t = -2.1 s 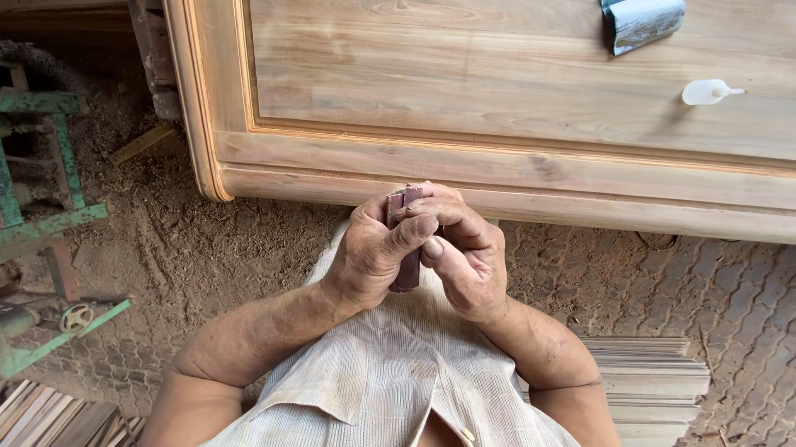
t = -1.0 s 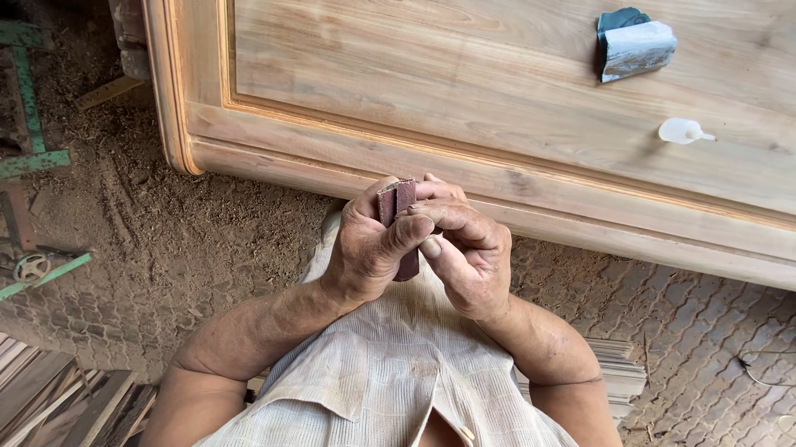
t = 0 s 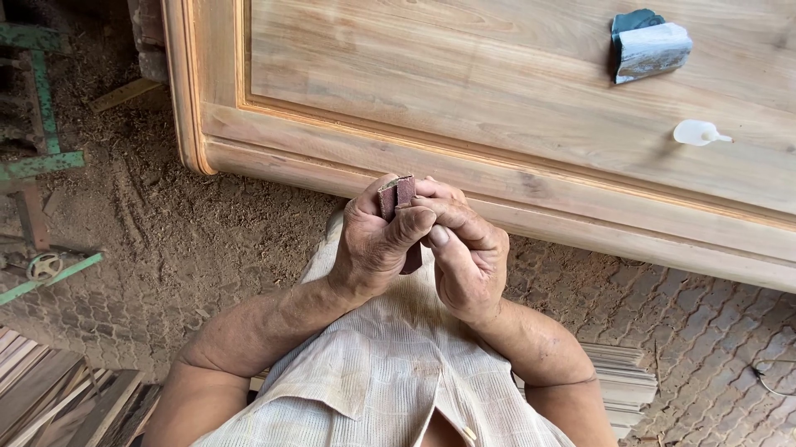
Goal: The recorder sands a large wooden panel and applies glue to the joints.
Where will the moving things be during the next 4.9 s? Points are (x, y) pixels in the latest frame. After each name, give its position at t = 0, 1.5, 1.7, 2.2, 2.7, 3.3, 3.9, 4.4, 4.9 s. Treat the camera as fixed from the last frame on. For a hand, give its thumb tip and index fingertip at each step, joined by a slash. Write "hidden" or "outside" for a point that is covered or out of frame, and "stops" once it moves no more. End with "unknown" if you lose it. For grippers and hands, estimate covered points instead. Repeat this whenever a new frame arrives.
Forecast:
folded maroon sandpaper: (403, 217) outside outside outside outside outside (636, 10) (488, 218) (540, 302)
left hand: (434, 215)/(407, 223) (398, 15)/(401, 27) outside outside outside outside outside (393, 150)/(411, 147) (535, 324)/(527, 329)
right hand: (431, 232)/(414, 206) (508, 1)/outside outside outside outside unknown

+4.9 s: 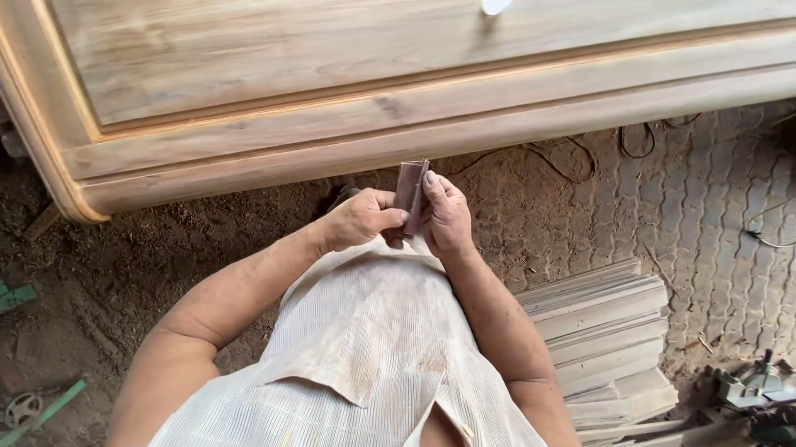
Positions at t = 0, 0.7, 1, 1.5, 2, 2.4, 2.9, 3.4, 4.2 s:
folded maroon sandpaper: (412, 196) (630, 135) (729, 69) (773, 92) (745, 114) (711, 94) (610, 19) outside outside
left hand: (409, 215)/(406, 224) (624, 161)/(591, 156) (717, 99)/(683, 104) (774, 113)/(768, 111) outside/(767, 136) (746, 90)/(717, 106) (569, 66)/(575, 66) (377, 40)/(375, 48) (199, 70)/(208, 100)
right hand: (424, 178)/(417, 179) (633, 141)/(635, 144) (729, 84)/(738, 86) (781, 109)/(776, 112) (741, 119)/(730, 111) (704, 108)/(702, 105) (659, 0)/(625, 33) outside outside

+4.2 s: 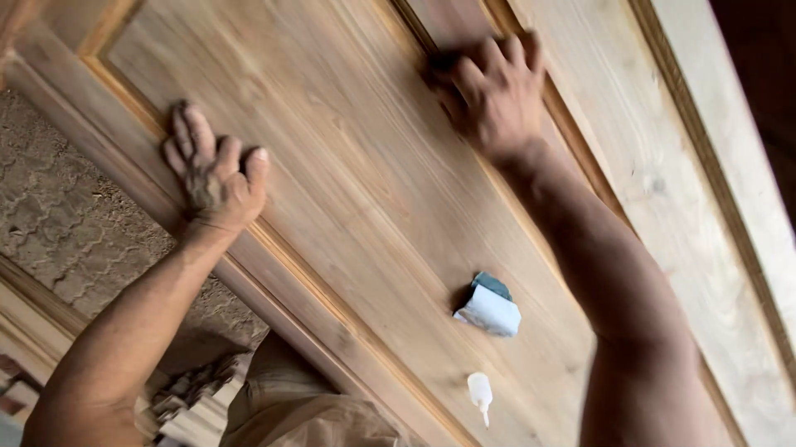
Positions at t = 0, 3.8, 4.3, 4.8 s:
folded maroon sandpaper: (445, 72) outside (483, 158) (453, 82)
right hand: (459, 98)/(465, 83) outside (466, 149)/(494, 159) (443, 90)/(454, 67)

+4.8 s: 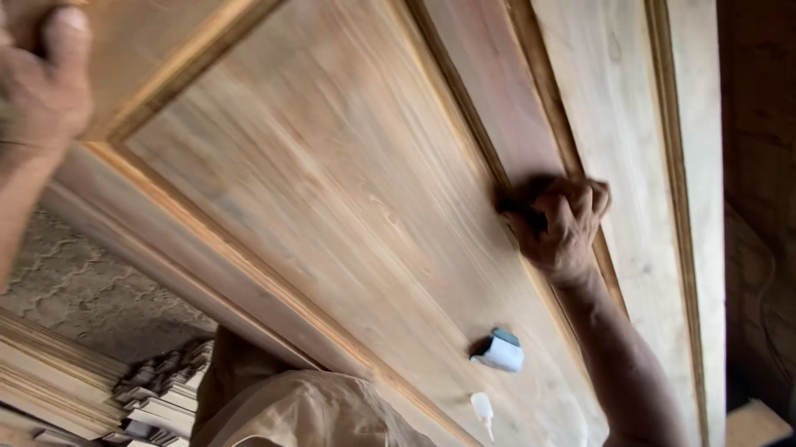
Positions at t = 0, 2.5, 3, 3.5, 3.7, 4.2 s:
folded maroon sandpaper: (516, 204) (455, 80) (490, 193) (500, 190) (503, 189) (480, 130)
left hand: (68, 18)/(74, 2) (42, 7)/outside unknown
right hand: (502, 205)/(521, 195) (437, 61)/(474, 55) (481, 162)/(491, 165) (429, 39)/(453, 21) (482, 183)/(511, 186) (463, 116)/(479, 103)

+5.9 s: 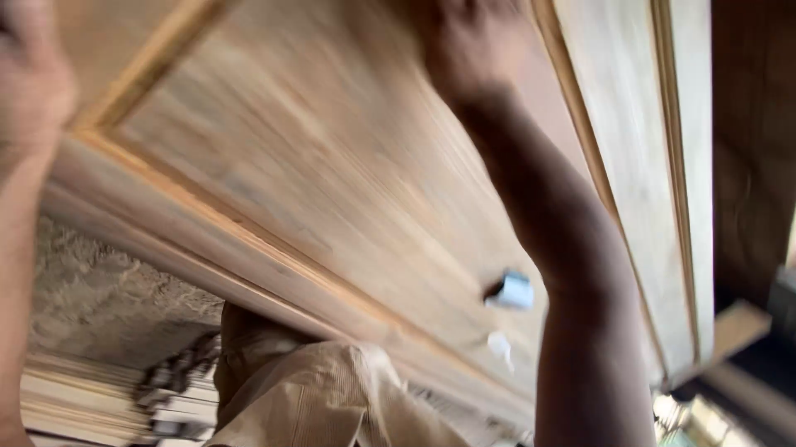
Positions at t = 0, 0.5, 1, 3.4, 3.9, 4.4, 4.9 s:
folded maroon sandpaper: hidden (462, 125) (560, 270) (611, 424) (632, 403) (529, 438) outside
right hand: (432, 1)/outside (460, 142)/(456, 116) (566, 268)/(568, 276) (609, 423)/(615, 418) (630, 402)/(634, 402) (518, 443)/(521, 429) outside/(354, 444)

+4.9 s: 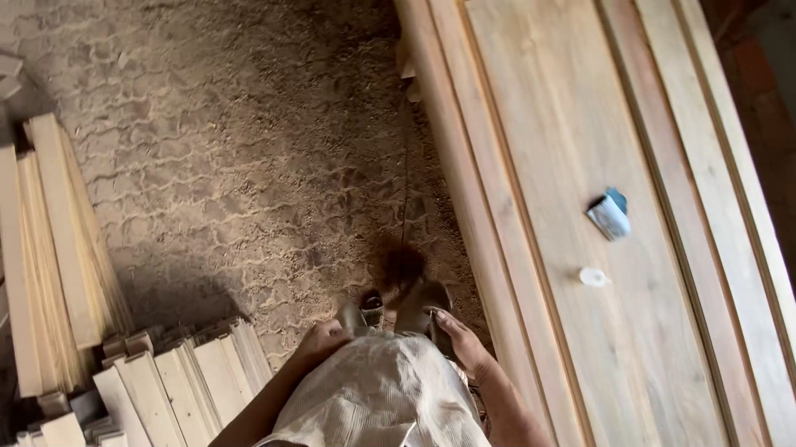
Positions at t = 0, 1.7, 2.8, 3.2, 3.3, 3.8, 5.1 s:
folded maroon sandpaper: (440, 330) (409, 38) (528, 79) (534, 71) (534, 71) (501, 21) hidden
left hand: (352, 331)/(344, 339) (387, 50)/(388, 63) unknown
right hand: (438, 320)/(423, 311) (411, 12)/(411, 31) (534, 67)/(523, 88) (540, 58)/(530, 78) (540, 59)/(531, 76) (509, 21)/(509, 26) unknown

